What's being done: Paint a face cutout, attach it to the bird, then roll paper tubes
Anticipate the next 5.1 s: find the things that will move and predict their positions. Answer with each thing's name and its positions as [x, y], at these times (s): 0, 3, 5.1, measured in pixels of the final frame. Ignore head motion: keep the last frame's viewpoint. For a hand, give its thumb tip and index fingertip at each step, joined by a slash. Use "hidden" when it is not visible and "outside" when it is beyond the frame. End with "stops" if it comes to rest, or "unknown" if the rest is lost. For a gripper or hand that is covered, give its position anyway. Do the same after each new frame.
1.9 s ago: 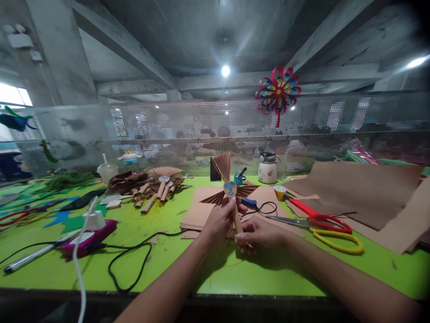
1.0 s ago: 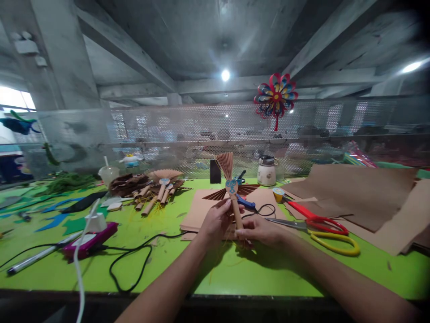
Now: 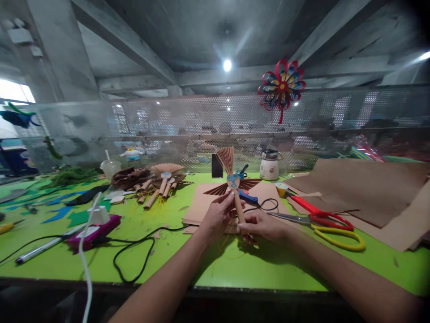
pleated brown paper bird with tube handle: [233, 182] [162, 172] [162, 172]
left hand: [235, 194]/[239, 195] [271, 190]/[291, 185] [263, 193]/[273, 190]

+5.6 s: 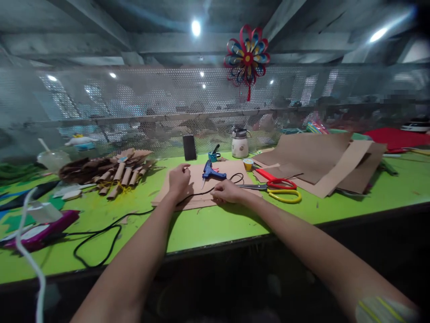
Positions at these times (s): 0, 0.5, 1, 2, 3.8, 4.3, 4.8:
long tan paper strip: [345, 167] [345, 167] [345, 167] [345, 167] hidden [358, 147] hidden
left hand: [187, 169]/[189, 165] [183, 184]/[187, 182] [190, 186]/[190, 190] [191, 185]/[189, 189] unknown
right hand: [211, 195]/[216, 202] [213, 198]/[215, 202] [218, 185]/[220, 191] [221, 185]/[221, 189] unknown

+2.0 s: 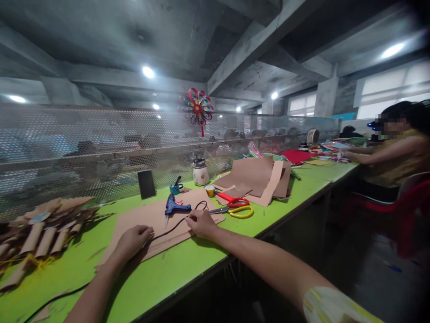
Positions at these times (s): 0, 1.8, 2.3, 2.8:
long tan paper strip: [273, 182] hidden [279, 166] hidden

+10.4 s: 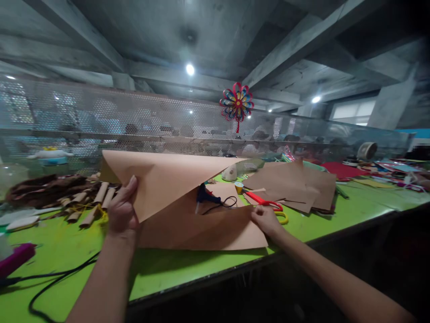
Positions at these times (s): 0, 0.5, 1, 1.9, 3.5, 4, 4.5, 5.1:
long tan paper strip: hidden hidden hidden hidden [233, 223] [208, 255] [206, 246] [211, 248]
large tan paper sheet: [178, 184] [191, 196] [235, 186] hidden [296, 188] stops
left hand: [137, 178]/[140, 173] [150, 193]/[152, 186] [187, 194]/[191, 184] unknown
right hand: [248, 212]/[255, 219] [260, 177]/[248, 191] [290, 166]/[285, 147] unknown

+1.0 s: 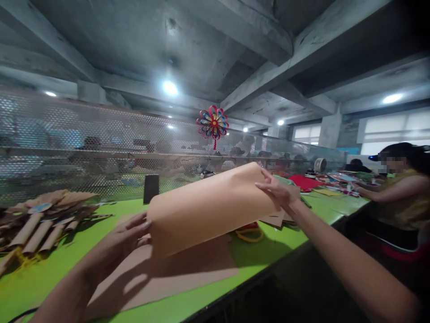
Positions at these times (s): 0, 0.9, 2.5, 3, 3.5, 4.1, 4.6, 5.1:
long tan paper strip: hidden hidden [206, 251] [174, 300] [174, 288] [179, 288] [179, 311] [180, 301]
large tan paper sheet: [208, 208] hidden [268, 203] stops

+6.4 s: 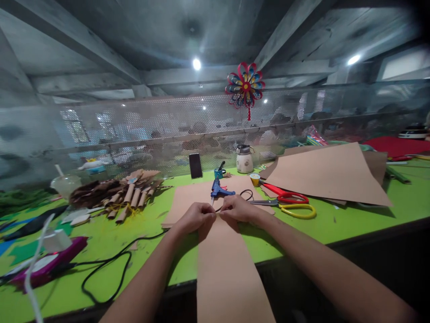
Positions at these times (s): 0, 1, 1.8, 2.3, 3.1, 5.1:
blue hot glue gun: [218, 189] [217, 193] [140, 225] [136, 226] stops
long tan paper strip: [227, 272] [225, 271] [225, 275] [224, 277] [228, 266] [212, 244]
left hand: [217, 218]/[217, 219] [216, 228]/[218, 230] unknown
right hand: [221, 215]/[222, 219] [228, 204]/[229, 197] [152, 228]/[162, 223] [157, 207]/[164, 202] unknown

